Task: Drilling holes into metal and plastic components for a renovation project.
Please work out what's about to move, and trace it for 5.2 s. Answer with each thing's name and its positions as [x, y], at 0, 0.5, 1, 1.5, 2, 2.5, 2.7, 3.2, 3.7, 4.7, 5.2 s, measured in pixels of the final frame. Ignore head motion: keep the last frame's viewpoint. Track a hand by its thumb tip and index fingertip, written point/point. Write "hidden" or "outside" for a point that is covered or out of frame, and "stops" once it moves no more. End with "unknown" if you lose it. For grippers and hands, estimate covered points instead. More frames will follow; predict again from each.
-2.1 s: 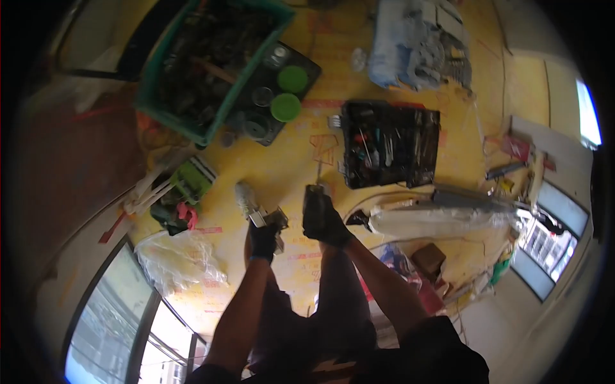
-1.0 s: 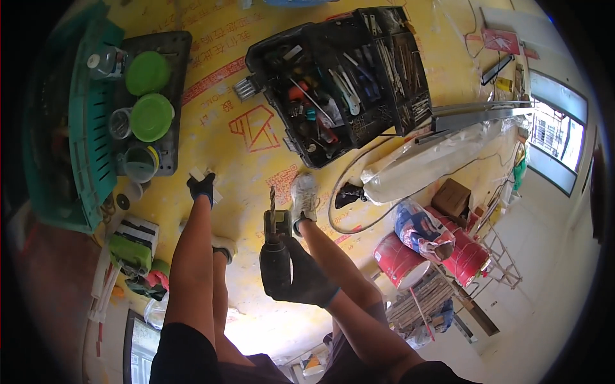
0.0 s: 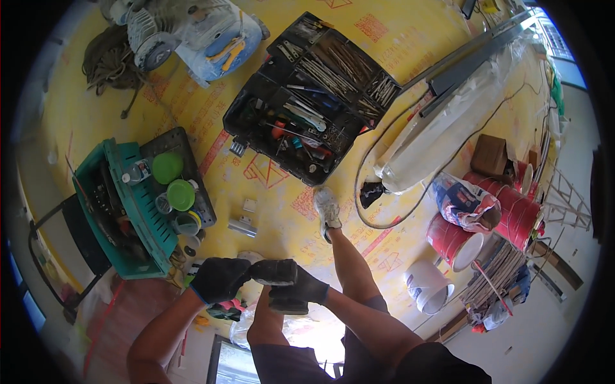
dusty black cordless drill: [281, 279] [286, 277] [282, 274] [305, 248] [308, 243] [305, 238] [313, 237] [306, 240] [310, 236] [313, 234] [290, 252]
twist drill bit: hidden hidden hidden [224, 175] [280, 84] hidden hidden hidden hidden hidden hidden
left hand: [247, 279]/[246, 271] [253, 277]/[253, 265] [241, 270]/[241, 265] [224, 187]/[229, 179] [286, 77]/[283, 75] [298, 71]/[293, 67] [332, 72]/[332, 77] [257, 105]/[254, 105] [256, 90]/[259, 81] [257, 119]/[260, 120] [253, 220]/[252, 218]
right hand: [272, 291]/[257, 269] [278, 292]/[263, 266] [276, 286]/[263, 263] [297, 249]/[301, 229] [296, 247]/[299, 229] [293, 244]/[295, 218] [302, 244]/[303, 216] [297, 246]/[299, 227] [300, 240]/[296, 215] [301, 239]/[303, 226] [283, 249]/[276, 237]

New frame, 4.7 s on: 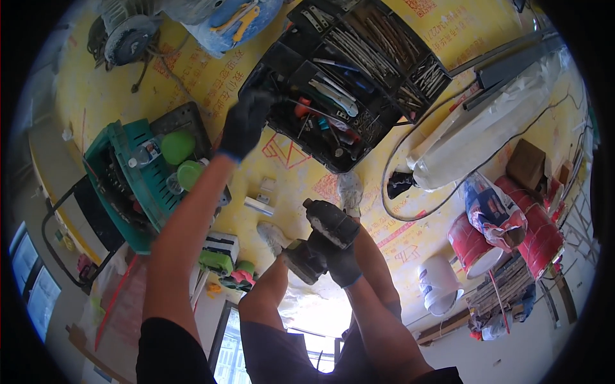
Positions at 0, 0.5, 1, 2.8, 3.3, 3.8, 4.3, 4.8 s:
dusty black cordless drill: [324, 236] [296, 253] [297, 257] [298, 253] [293, 256] [307, 247] [300, 250] [284, 252]
red and black cordless drill: hidden hidden hidden hidden hidden [146, 180] [142, 187] [133, 204]
short thin driver bit: hidden [267, 218] [255, 240] [275, 238] [271, 238] [281, 229] [274, 231] [257, 226]
left hand: [267, 100]/[271, 99] [258, 220]/[257, 218] [247, 240]/[246, 239] [189, 236]/[186, 229] [160, 193]/[159, 195] [162, 206]/[160, 205] [157, 216]/[147, 213] [158, 230]/[142, 231]
right hand: [310, 241]/[314, 226] [290, 251]/[284, 234] [285, 261]/[282, 241] [299, 259]/[293, 250] [291, 246]/[285, 247] [300, 257]/[297, 242] [294, 259]/[290, 248] [276, 254]/[277, 240]

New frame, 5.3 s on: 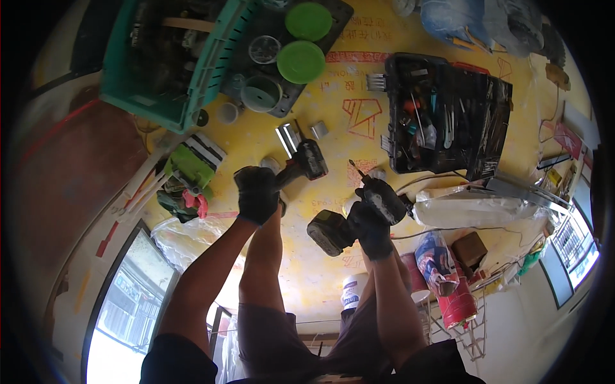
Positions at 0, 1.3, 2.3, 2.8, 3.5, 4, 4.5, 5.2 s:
dusty black cordless drill: [365, 211] [385, 224] [386, 230] [389, 218] [375, 94] [341, 55] [360, 64] [360, 64]
red and black cordless drill: [301, 164] [346, 151] stops
small square metal bracket: [319, 130] [319, 130] [319, 130] [319, 130] [319, 130] [319, 130] [319, 130] [312, 142]
metal bracket with two holes: hidden [325, 139] [325, 139] [325, 139] [325, 139] [325, 139] [325, 139] [310, 146]
short thin driver bit: [355, 167] [375, 185] [369, 183] [366, 181] hidden hidden hidden hidden
left hand: [277, 188]/[274, 181] [377, 175]/[372, 186] [376, 201]/[385, 195] [389, 191]/[396, 168] [358, 102]/[357, 102] [349, 62]/[340, 51] [306, 156]/[280, 143] [307, 140]/[296, 139]
right hand: [355, 214]/[356, 202] [368, 219]/[374, 206] [361, 231]/[364, 210] [363, 224]/[373, 200] [342, 224]/[359, 196] [339, 224]/[351, 203] [331, 168]/[341, 155] [303, 144]/[308, 138]

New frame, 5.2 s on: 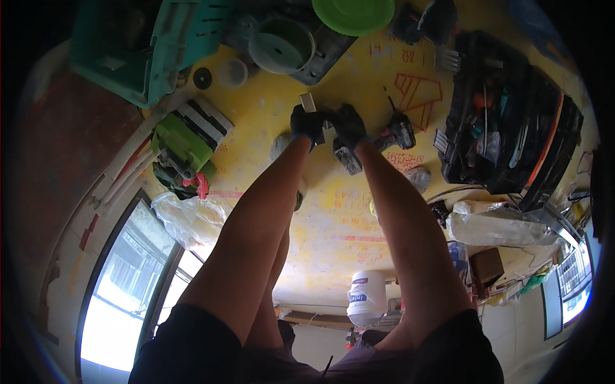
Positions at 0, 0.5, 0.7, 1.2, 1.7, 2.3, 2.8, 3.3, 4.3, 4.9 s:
red and black cordless drill: [386, 138] [386, 138] [386, 138] [386, 138] [386, 138] [386, 138] [386, 138] [386, 138] [386, 138] [368, 128]
large silver metal channel: [310, 111] [277, 119] [282, 152] [232, 349] outside [171, 322] [182, 294] [159, 302] [192, 284] [213, 292]
small square metal bracket: [350, 125] [324, 137] [313, 142] [278, 342] [281, 378] [178, 320] [169, 304] [155, 310] [214, 281] [224, 298]
metal bracket with two holes: [328, 122] [298, 120] [295, 148] [277, 363] [188, 338] [162, 325] [161, 298] [153, 304] [221, 289] [240, 279]
green tub with pink bag: [198, 180] [198, 180] [198, 180] [198, 180] [198, 180] [198, 180] [213, 138] [287, 150] [246, 283] [223, 311]
left hand: [320, 110]/[305, 106] [294, 110]/[300, 113] [300, 127]/[312, 131] [301, 238]/[320, 208] [329, 321]/[325, 285] [211, 306]/[210, 279] [199, 306]/[201, 281] [196, 303]/[205, 267] [278, 269]/[281, 247] [242, 285]/[243, 264]
right hand: [314, 114]/[322, 107] [301, 122]/[309, 130] [306, 151]/[322, 127] [306, 274]/[317, 217] [327, 322]/[318, 301] [201, 293]/[197, 248] [201, 144]/[213, 133] [287, 153]/[291, 150] [275, 309]/[282, 268] [370, 110]/[379, 109]

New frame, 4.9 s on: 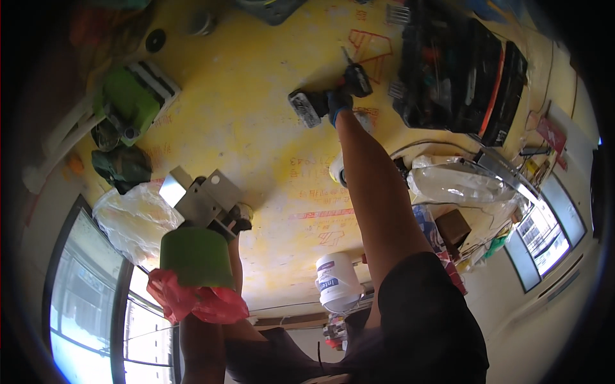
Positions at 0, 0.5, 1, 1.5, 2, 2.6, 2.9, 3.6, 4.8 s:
red and black cordless drill: [338, 93] [465, 205] [464, 309] [347, 341] [429, 296] hidden hidden [539, 222] [547, 213]
large silver metal channel: [181, 190] [199, 329] [525, 216] hidden hidden hidden hidden hidden [584, 186]
small square metal bracket: [198, 206] [195, 321] [420, 227] hidden hidden hidden hidden [593, 191] [581, 186]
metal bracket with two holes: [222, 189] [256, 322] [463, 247] [576, 283] hidden hidden hidden [591, 198] [580, 191]
green tub with pink bag: [197, 276] outside outside hidden hidden hidden hidden hidden [585, 190]
left hand: [220, 244]/[219, 217] [277, 350]/[272, 318] [375, 337]/[401, 314] unknown
right hand: [339, 78]/[346, 79] [450, 223]/[472, 187] [461, 307]/[473, 289] [343, 332]/[340, 333] [428, 290]/[424, 290] [490, 242]/[483, 247] [516, 233]/[513, 232] [540, 216]/[534, 219] [547, 208]/[543, 211]

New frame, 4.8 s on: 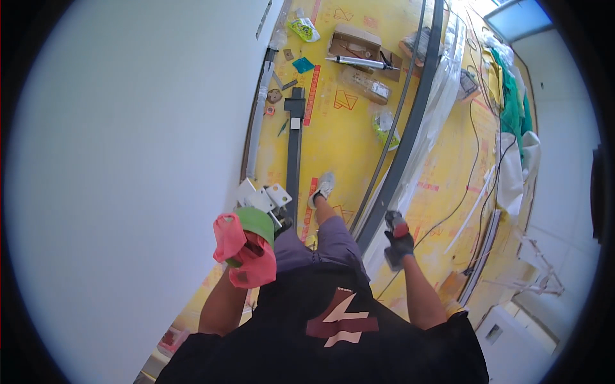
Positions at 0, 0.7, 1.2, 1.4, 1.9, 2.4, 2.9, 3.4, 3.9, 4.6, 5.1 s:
red and black cordless drill: [396, 232] [374, 91] [328, 79] [329, 83] [319, 76] [312, 77] [312, 77] [312, 77] [312, 77] hidden hidden
large silver metal channel: [250, 195] [272, 104] [310, 124] [322, 125] [310, 120] [270, 120] [267, 136] [259, 143] [272, 129] [292, 111] [304, 105]
small square metal bracket: [259, 202] [284, 113] [324, 129] [333, 127] [318, 119] [303, 127] [288, 136] [273, 144] hidden hidden hidden
metal bracket with two holes: [278, 195] [298, 98] [328, 113] [336, 114] [322, 111] [306, 118] [290, 126] [275, 134] hidden hidden hidden
green tub with pink bag: [246, 246] [287, 104] [332, 117] [337, 117] [323, 117] [290, 113] [299, 116] [320, 124] stops
dark gray railing corner piece: [295, 108] [295, 108] [295, 108] [295, 108] [295, 108] [295, 108] [295, 108] [295, 108] [298, 105] [304, 86] [315, 80]
left hand: [239, 230]/[250, 224] [284, 124]/[293, 117] [328, 127]/[330, 121] [333, 129]/[334, 123] [321, 123]/[323, 118] [279, 122]/[283, 117] [272, 130]/[271, 133] [267, 143]/[258, 148] [276, 130]/[272, 129] [294, 114]/[291, 109] [307, 106]/[304, 102]
right hand: [384, 234]/[395, 230] [379, 108]/[375, 90] [329, 90]/[331, 78] [328, 91]/[330, 81] [316, 84]/[314, 74] [293, 97]/[289, 99] [306, 115]/[302, 116] [329, 122]/[322, 121] [303, 107]/[307, 111] [304, 68]/[304, 74] [320, 59]/[319, 64]

